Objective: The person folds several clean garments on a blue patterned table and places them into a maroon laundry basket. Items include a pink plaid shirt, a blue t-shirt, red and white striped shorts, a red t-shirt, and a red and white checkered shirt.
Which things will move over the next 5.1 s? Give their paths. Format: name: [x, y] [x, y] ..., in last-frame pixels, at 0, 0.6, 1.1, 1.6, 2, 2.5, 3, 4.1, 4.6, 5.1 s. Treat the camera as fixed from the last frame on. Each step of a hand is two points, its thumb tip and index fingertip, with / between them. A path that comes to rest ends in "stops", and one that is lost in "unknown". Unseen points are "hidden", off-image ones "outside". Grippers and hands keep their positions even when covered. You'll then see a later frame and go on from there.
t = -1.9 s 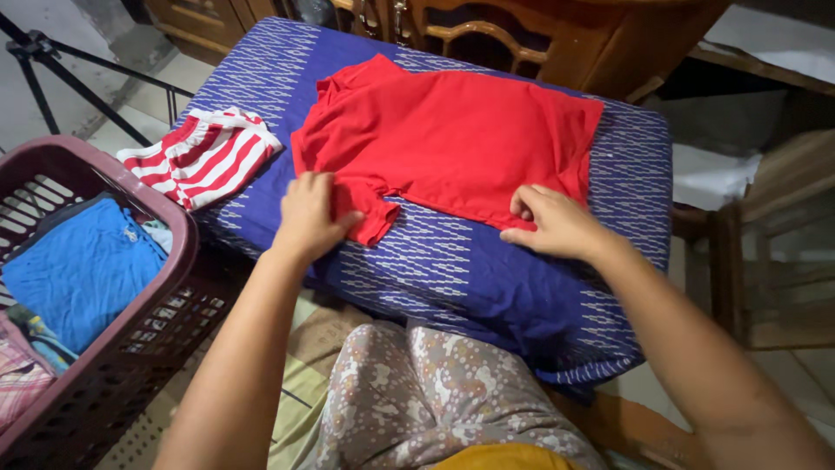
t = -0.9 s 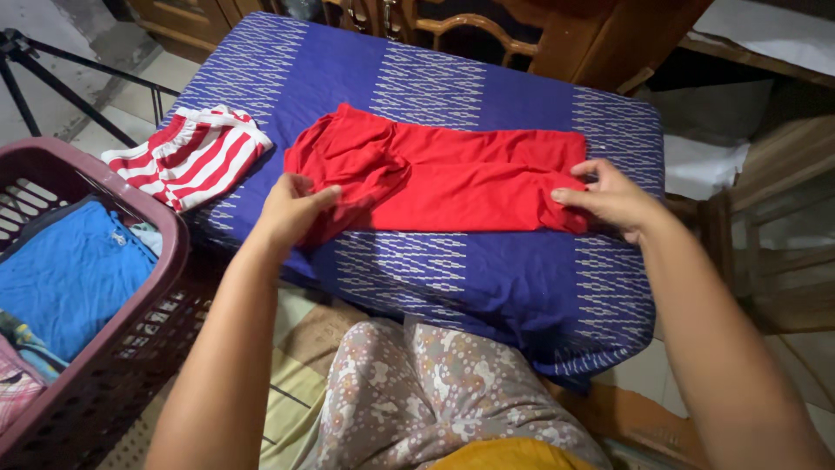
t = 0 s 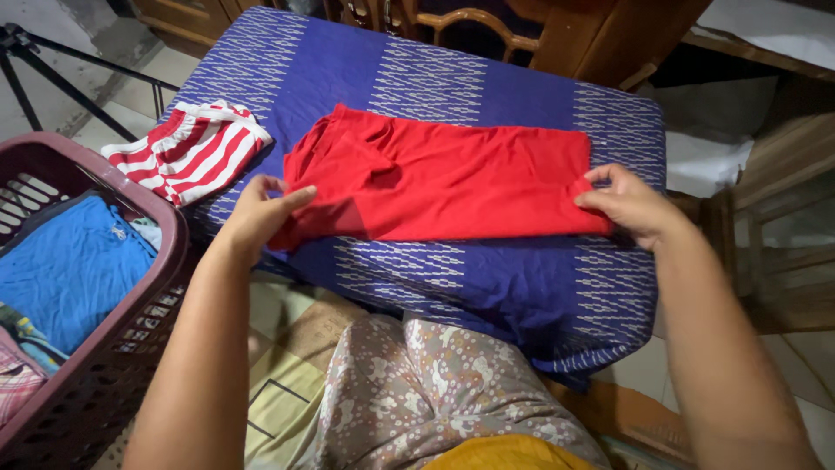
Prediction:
red t-shirt: [441, 180] [444, 187] [450, 191] [444, 185] [451, 189] [450, 203] [471, 207] [454, 207] [470, 211] [459, 205]
left hand: [306, 191]/[288, 191] [298, 202]/[278, 186] [325, 187]/[328, 184] [326, 148]/[305, 142] [336, 136]/[321, 132] [308, 208]/[315, 195] [328, 211]/[332, 199] [435, 215]/[443, 195] [458, 222]/[468, 207] [451, 217]/[452, 198]
right hand: [578, 198]/[584, 177] [576, 219]/[589, 179] [365, 177]/[382, 168] [489, 136]/[492, 126] [529, 130]/[534, 128] [555, 210]/[556, 188] [384, 227]/[374, 174] [562, 167]/[557, 140] [613, 185]/[606, 171] [560, 180]/[573, 179]

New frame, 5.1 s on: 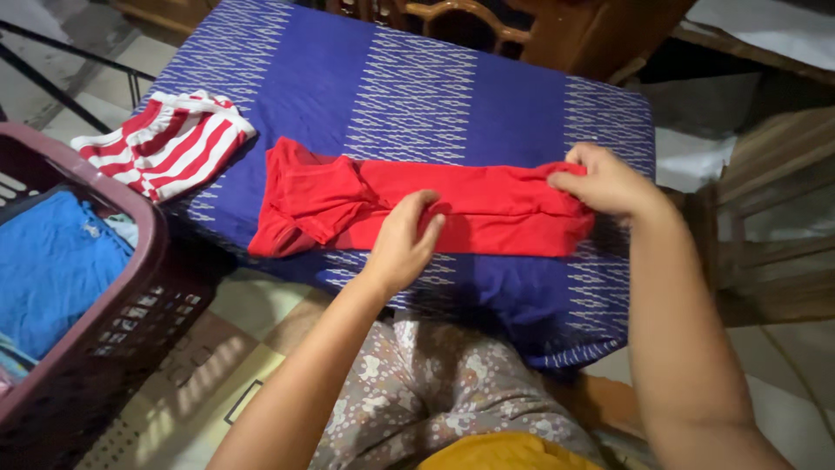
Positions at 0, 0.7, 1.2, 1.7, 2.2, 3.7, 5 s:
red t-shirt: [441, 206] [327, 191] [331, 201] [336, 201] [349, 201] outside [60, 261]
left hand: [433, 218]/[434, 198] [214, 162]/[276, 142] [257, 195]/[236, 178] [273, 220]/[243, 198] [341, 214]/[330, 198] outside [8, 281]/outside
right hand: [543, 180]/[555, 179] [373, 186]/[380, 173] [366, 211]/[368, 192] [350, 240]/[345, 194] [411, 197]/[432, 198] outside [59, 283]/[86, 273]

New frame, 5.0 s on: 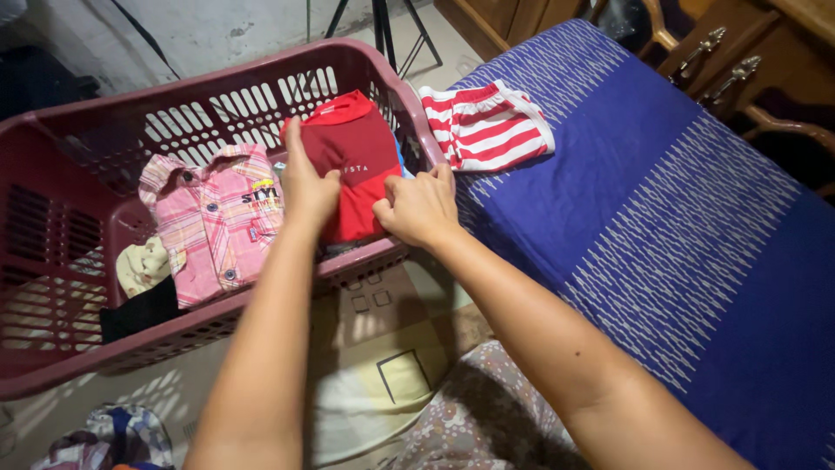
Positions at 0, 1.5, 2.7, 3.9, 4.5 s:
red and white checkered shirt: [73, 454] [73, 454] [636, 211] [631, 294] [629, 269]
left hand: [340, 173]/[305, 115] [130, 465]/[95, 448] [638, 345]/[650, 305] [681, 325]/[638, 297] [707, 297]/[704, 288]
right hand: [381, 202]/[397, 204] [220, 442]/[204, 437] [824, 322]/outside [785, 323]/[816, 329] [751, 288]/[752, 292]

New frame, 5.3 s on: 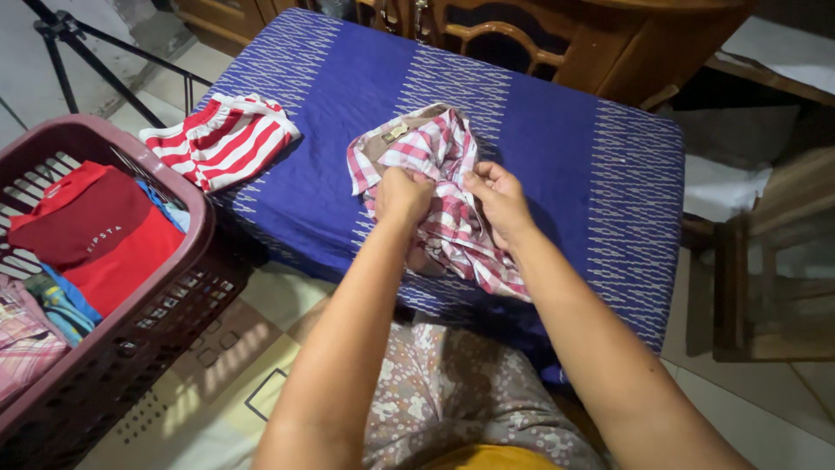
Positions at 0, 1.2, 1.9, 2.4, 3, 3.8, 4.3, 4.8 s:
red and white checkered shirt: [447, 202] [444, 198] [447, 202] [448, 205] [434, 225] [430, 228] [437, 222] [402, 202]
left hand: [427, 177]/[420, 187] [442, 195]/[441, 194] [444, 191]/[446, 189] [436, 190]/[433, 186] [344, 202]/[321, 200] [323, 210]/[305, 204] [339, 184]/[332, 196] [233, 150]/[227, 158]
right hand: [468, 176]/[468, 174] [446, 190]/[449, 186] [450, 198]/[453, 197] [448, 199]/[450, 197] [493, 199]/[499, 192] [502, 166]/[503, 171] [509, 171]/[502, 174] [531, 129]/[514, 131]

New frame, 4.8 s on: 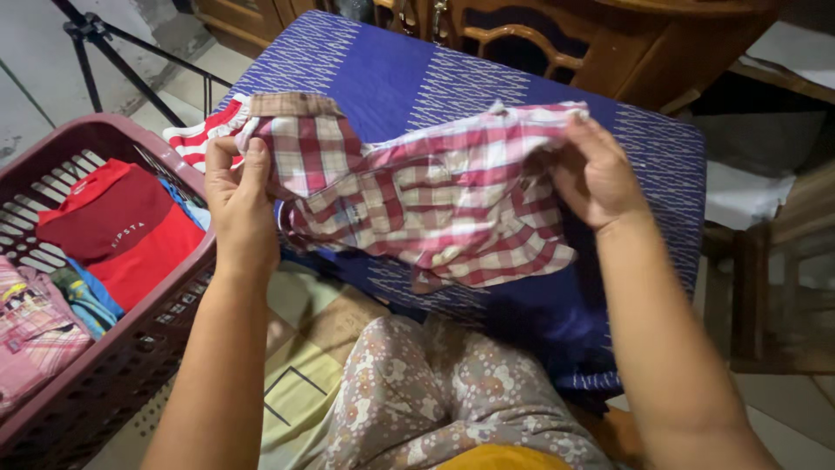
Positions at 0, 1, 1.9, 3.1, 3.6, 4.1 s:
red and white checkered shirt: [424, 196] [478, 93] [440, 167] [452, 164] [451, 160] [446, 180]
left hand: [257, 143]/[251, 152] [362, 203]/[352, 196] [297, 159]/[292, 164] [470, 198]/[451, 156] [403, 201]/[376, 180] [344, 227]/[350, 228]
right hand: [553, 125]/[536, 128] [635, 143]/[650, 149] [462, 208]/[468, 195] [582, 100]/[585, 94] [517, 242]/[518, 227] [566, 245]/[568, 236]

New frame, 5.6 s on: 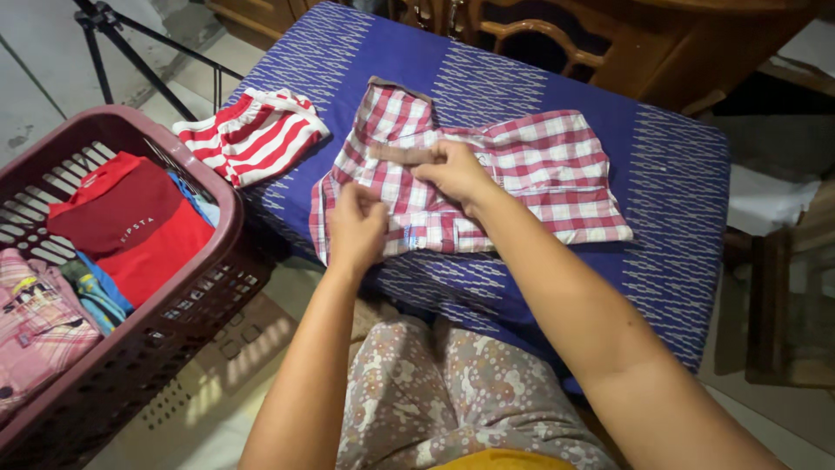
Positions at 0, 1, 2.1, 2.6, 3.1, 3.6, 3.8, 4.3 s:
red and white checkered shirt: [463, 185] [462, 181] [457, 181] [455, 180] [456, 184] [461, 186] [469, 204] [475, 208]
left hand: [378, 205]/[371, 199] [356, 135]/[337, 127] [349, 133]/[332, 133] [372, 136]/[355, 121] [364, 125]/[342, 122] [345, 137]/[333, 121] [343, 190]/[328, 174] [352, 197]/[333, 183]
right hand: [414, 176]/[418, 167] [534, 139]/[544, 116] [556, 118]/[580, 114] [569, 111]/[578, 104] [564, 122]/[573, 102] [584, 135]/[582, 116] [610, 187]/[591, 183] [434, 193]/[436, 183]

